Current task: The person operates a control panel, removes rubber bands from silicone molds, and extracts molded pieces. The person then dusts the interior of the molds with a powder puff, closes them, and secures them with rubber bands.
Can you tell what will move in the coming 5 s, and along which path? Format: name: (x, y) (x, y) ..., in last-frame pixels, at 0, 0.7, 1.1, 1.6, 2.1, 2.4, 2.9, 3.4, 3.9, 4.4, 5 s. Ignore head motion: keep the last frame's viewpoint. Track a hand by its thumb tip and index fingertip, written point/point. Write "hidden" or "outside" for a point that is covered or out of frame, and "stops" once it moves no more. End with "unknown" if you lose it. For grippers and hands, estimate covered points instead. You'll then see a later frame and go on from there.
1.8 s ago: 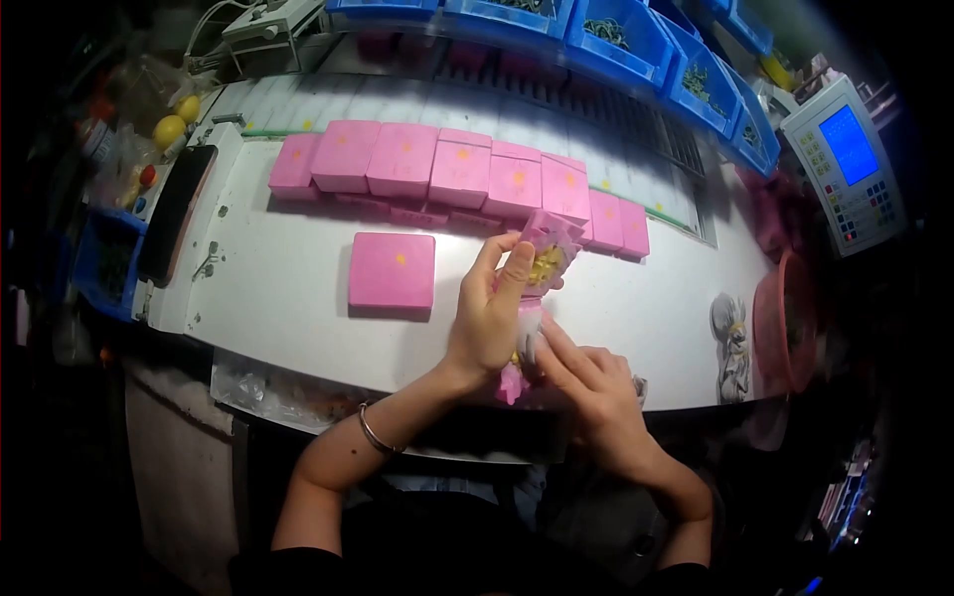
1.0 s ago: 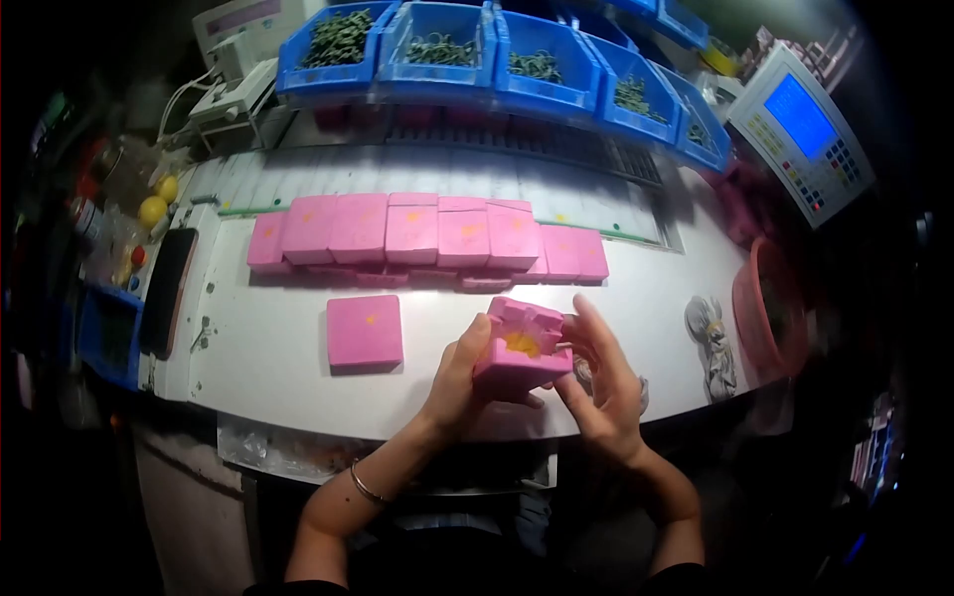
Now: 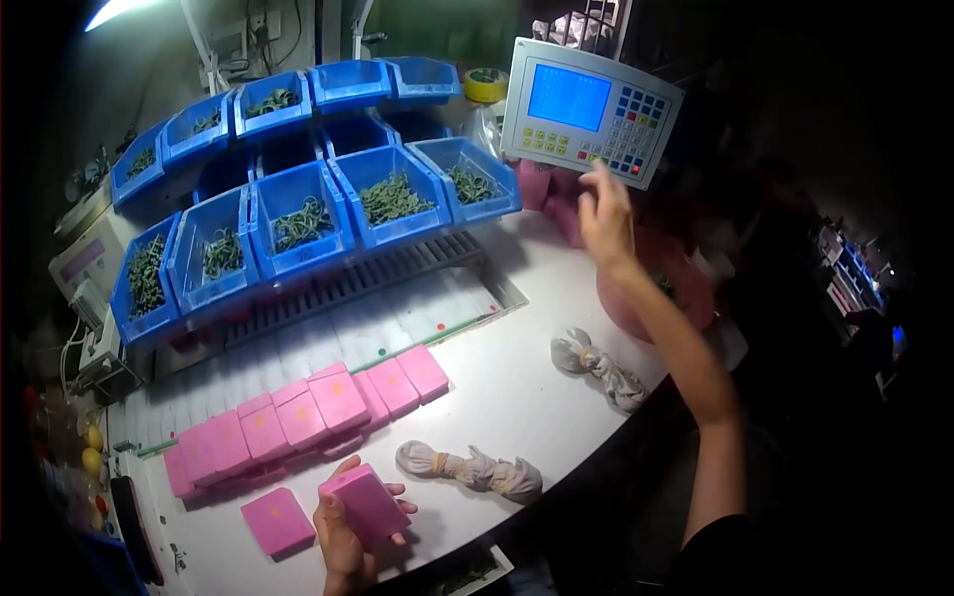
pink silicone mold: (365, 504) (138, 454) (120, 395) (112, 427) (112, 427) hidden hidden hidden hidden hidden hidden
pink silicone mold: (277, 523) (277, 523) (277, 523) (282, 515) (324, 523) (345, 532) (343, 534) (376, 535) (374, 530) (373, 539) (366, 532)
yellow and pink mold insert: hidden hidden hidden hidden hidden hidden hidden hidden (351, 522) (352, 531) (382, 543)
left hand: (318, 491)/(354, 462) (137, 451)/(160, 447) (131, 403)/(117, 400) (283, 514)/(235, 491) (330, 535)/(304, 507) (361, 553)/(315, 499) (358, 566)/(307, 503) (378, 570)/(324, 499) (345, 536)/(334, 519) (332, 513)/(349, 520) (316, 501)/(333, 508)
right hand: (584, 201)/(582, 181) (632, 165)/(628, 133) (512, 274)/(494, 258) (371, 511)/(344, 507) (423, 592)/(391, 585) (418, 580)/(385, 573) (370, 558)/(380, 550) (368, 548)/(370, 538) (386, 529)/(363, 495) (379, 536)/(348, 516) (406, 552)/(383, 549)

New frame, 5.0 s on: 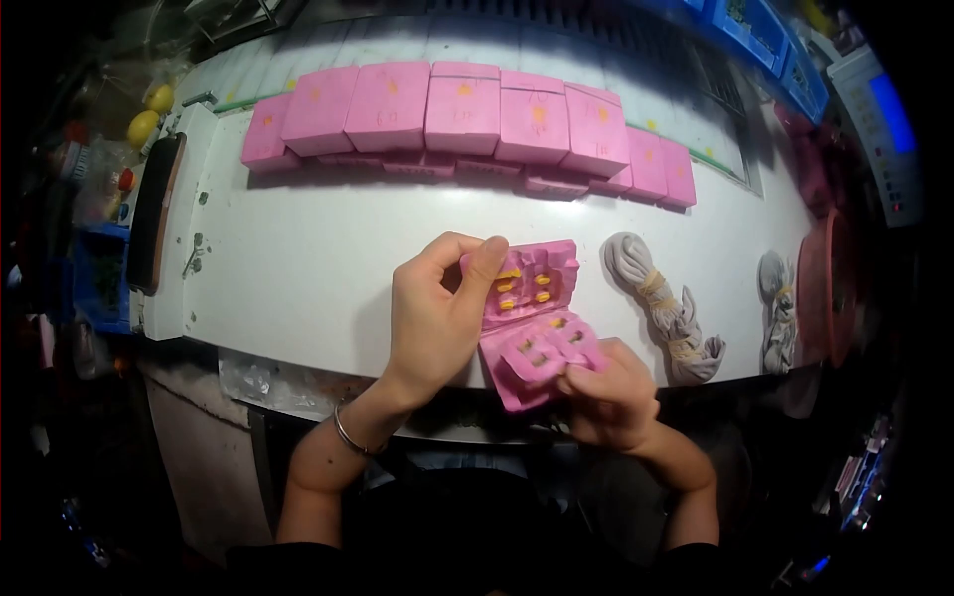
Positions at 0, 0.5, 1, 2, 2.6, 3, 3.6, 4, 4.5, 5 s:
pink silicone mold: (529, 320) (502, 256) stops
yellow and pink mold insert: (550, 350) (556, 340) (560, 351) (519, 335) (494, 372) (489, 359) (495, 363) (482, 359) (475, 330) (481, 336)
green branched molded wax piece: hidden (585, 337) (546, 323) (543, 320) hidden hidden hidden hidden hidden (509, 305)
left hand: (501, 242)/(502, 264) (558, 363)/(567, 320) (516, 314)/(540, 304) (531, 347)/(526, 290) (501, 309)/(513, 291) (515, 320)/(541, 293) (496, 329)/(520, 299) (486, 329)/(506, 285) (470, 283)/(486, 282) (494, 308)/(524, 270)
right hand: (559, 375)/(564, 366) (594, 345)/(613, 314) (633, 331)/(620, 331) (556, 307)/(565, 285) (525, 323)/(526, 294) (529, 308)/(536, 294) (519, 309)/(534, 284) (515, 302)/(516, 286) (510, 303)/(515, 283) (513, 302)/(529, 281)

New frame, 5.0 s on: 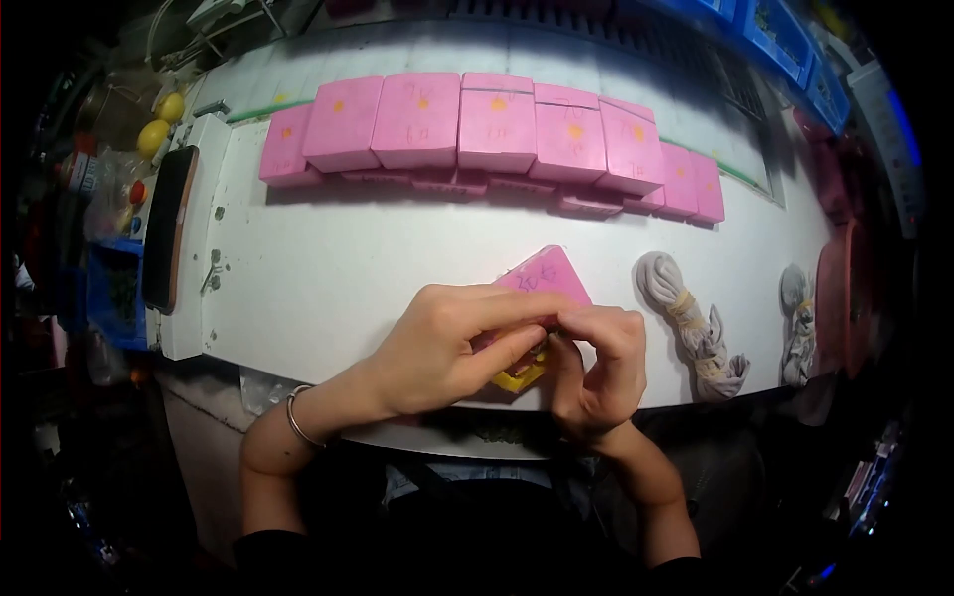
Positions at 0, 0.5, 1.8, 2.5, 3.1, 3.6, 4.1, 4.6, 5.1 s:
yellow and pink mold insert: (519, 365) (512, 359) (524, 363) (518, 355) (518, 355) (521, 357) (534, 319) (540, 301) (540, 301)
green branched molded wax piece: (547, 334) (541, 338) (551, 328) (563, 321) (577, 319) (607, 307) (630, 339) (663, 399) (655, 400)
left hand: (532, 337)/(562, 298) (524, 329)/(537, 305) (513, 335)/(531, 317) (497, 327)/(513, 308) (500, 327)/(512, 311) (502, 341)/(517, 317) (511, 318)/(527, 287) (586, 388)/(622, 326) (628, 412)/(634, 340)
right hand: (549, 328)/(569, 312) (555, 330)/(565, 321) (554, 335)/(578, 325) (582, 323)/(604, 309) (605, 313)/(619, 301) (630, 305)/(641, 295) (659, 331)/(666, 313) (688, 398)/(699, 377) (659, 412)/(688, 391)

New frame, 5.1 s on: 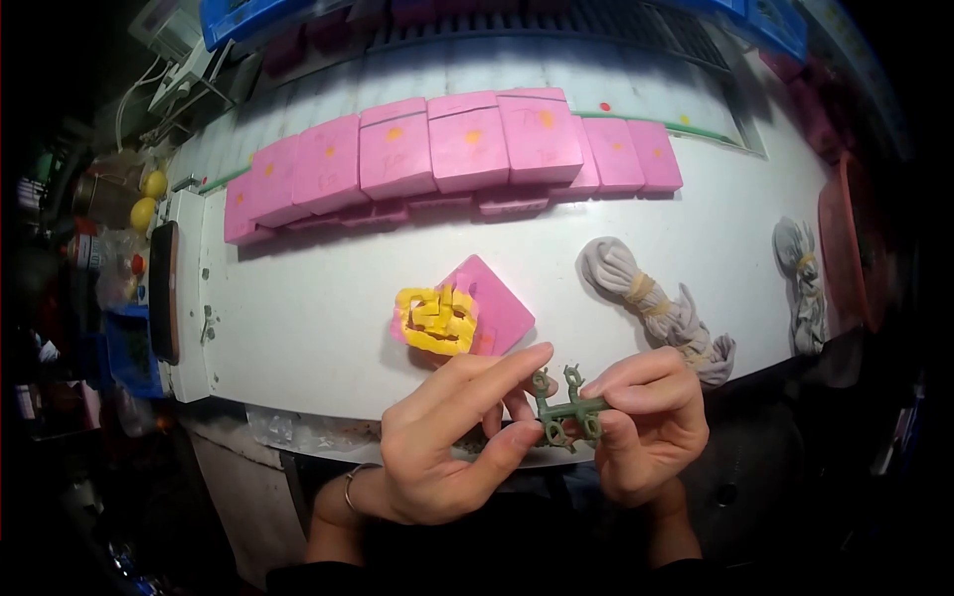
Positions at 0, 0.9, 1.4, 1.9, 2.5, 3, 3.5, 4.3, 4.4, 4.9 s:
pink silicone mold: (486, 307) (486, 307) (486, 307) (486, 307) (486, 307) (486, 307) (486, 307) (473, 325) stops
gray cloth powder puff: (656, 307) (656, 307) (656, 307) (656, 307) (656, 307) (656, 307) (656, 307) (647, 277) (652, 282) (626, 298)
yellow and pink mold insert: (435, 320) (443, 327) (434, 345) (530, 364) (545, 360) (549, 365) (559, 365) (571, 321) stops
left hand: (532, 423)/(533, 344) (465, 351)/(429, 274) (458, 364)/(417, 286) (515, 368)/(506, 298) (527, 365)/(517, 300) (529, 372)/(526, 308) (526, 371)/(529, 324) (461, 346)/(459, 334) (463, 349)/(460, 332) (498, 384)/(436, 272)
right hand: (584, 420)/(611, 396) (860, 261)/(860, 241) (541, 368)/(533, 307) (567, 350)/(558, 303) (574, 353)/(565, 305) (572, 359)/(568, 303) (572, 361)/(573, 301) (671, 319)/(647, 248) (682, 329)/(647, 263) (641, 348)/(621, 294)

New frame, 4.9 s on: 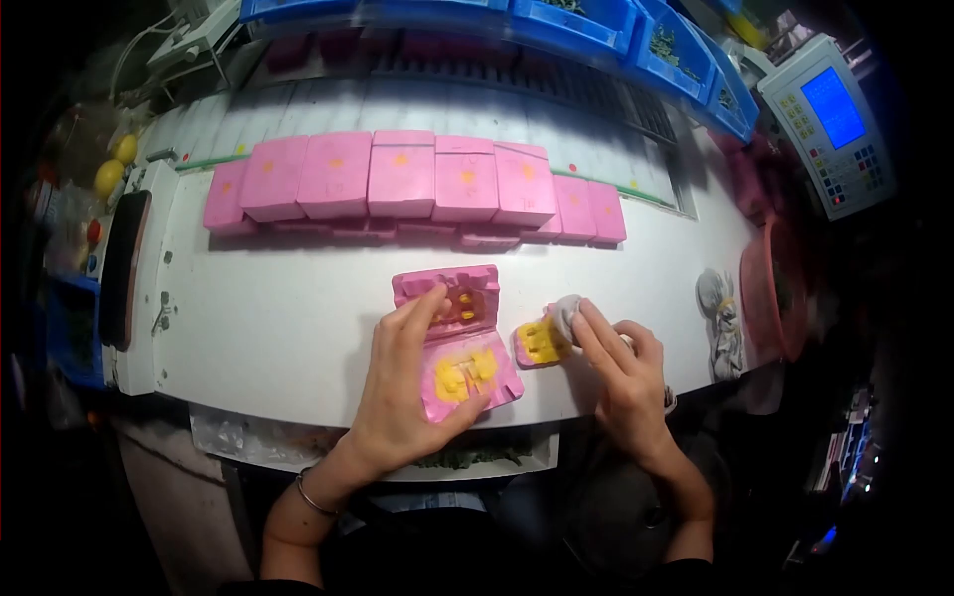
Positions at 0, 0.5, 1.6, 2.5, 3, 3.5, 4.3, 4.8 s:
gray cloth powder puff: (578, 325) (572, 353) (506, 360) (459, 374) (477, 297) (457, 296) (651, 319) (651, 319)
yellow and pink mold insert: (540, 341) (540, 341) (540, 341) (540, 341) hidden hidden (550, 326) (532, 300)
left hand: (476, 390)/(441, 286) (486, 399)/(452, 295) (475, 401)/(451, 297) (466, 400)/(426, 269) (482, 402)/(424, 256) (486, 406)/(417, 260) (486, 418)/(438, 270) unknown
right hand: (588, 366)/(577, 320) (588, 383)/(569, 345) (535, 401)/(509, 359) (497, 409)/(461, 368) (519, 341)/(489, 286) (492, 340)/(460, 292) (552, 352)/(559, 293) (551, 334)/(548, 286)

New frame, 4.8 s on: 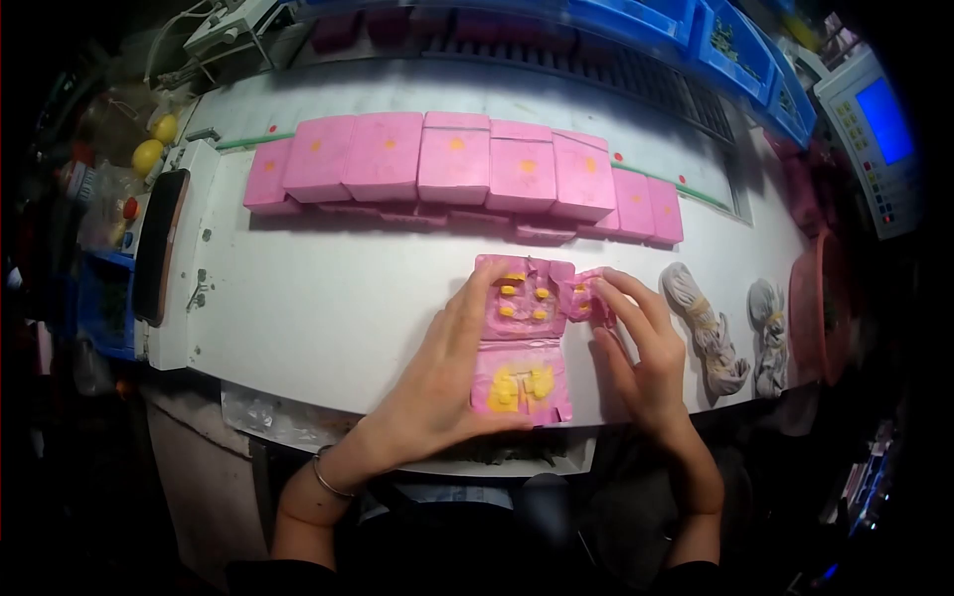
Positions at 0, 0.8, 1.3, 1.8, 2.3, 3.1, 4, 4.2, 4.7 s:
pink silicone mold: (522, 341) (522, 341) (516, 347) (515, 347) (535, 354) (539, 377) (528, 396) stops
yellow and pink mold insert: (584, 299) (593, 301) (533, 300) (517, 308) (530, 333) (536, 366) (525, 368) stops
right hand: (601, 336)/(602, 285) (613, 317)/(609, 287) (536, 306)/(545, 261) (535, 330)/(517, 290) (536, 331)/(542, 298) (550, 355)/(548, 338) (537, 379)/(541, 321) (531, 387)/(538, 313) (544, 387)/(547, 326)

